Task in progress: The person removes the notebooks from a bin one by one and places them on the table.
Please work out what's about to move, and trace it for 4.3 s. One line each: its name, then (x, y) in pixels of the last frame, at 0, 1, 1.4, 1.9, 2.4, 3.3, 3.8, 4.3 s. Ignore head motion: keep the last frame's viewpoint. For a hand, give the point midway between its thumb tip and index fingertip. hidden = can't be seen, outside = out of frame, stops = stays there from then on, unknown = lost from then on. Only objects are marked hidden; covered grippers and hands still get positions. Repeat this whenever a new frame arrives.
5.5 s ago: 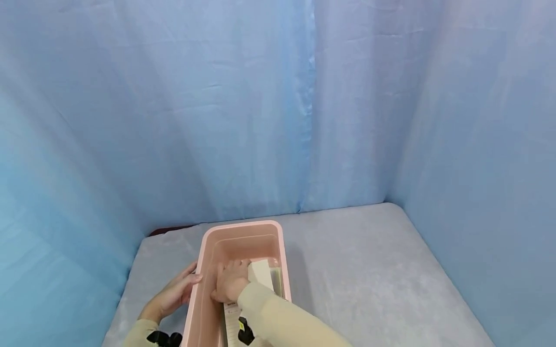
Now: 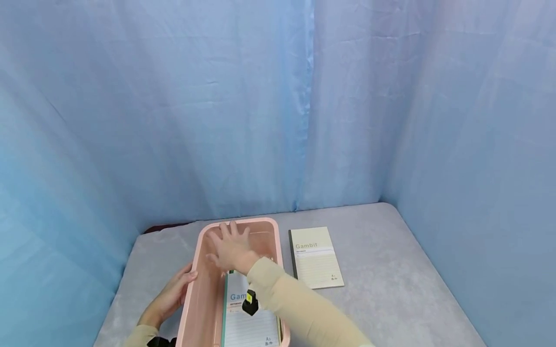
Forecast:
right hand: (213, 242) (220, 268) (227, 281) (229, 283) (227, 275) (226, 278) (218, 278) (221, 280)

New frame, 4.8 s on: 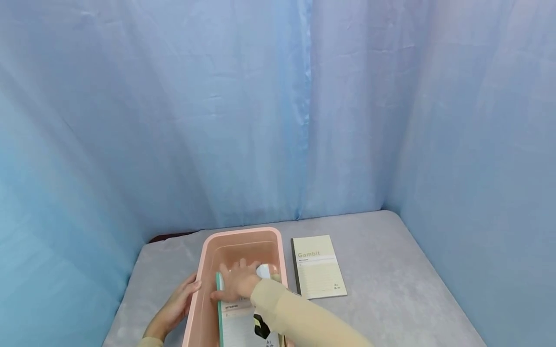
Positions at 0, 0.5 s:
light blue notebook: (248, 311) (246, 292)
right hand: (221, 278) (222, 255)

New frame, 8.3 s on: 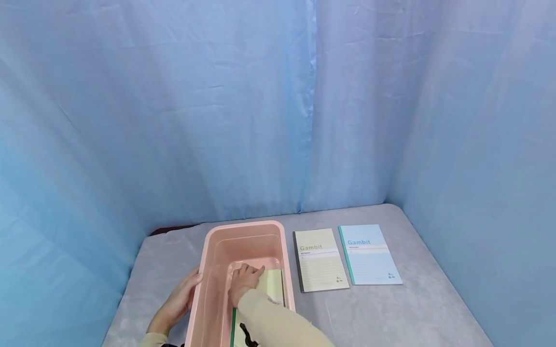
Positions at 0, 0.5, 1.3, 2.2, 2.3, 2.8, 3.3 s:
light green notebook: (259, 313) (257, 313) (253, 311) (251, 308) (251, 308) (247, 288) (241, 275)

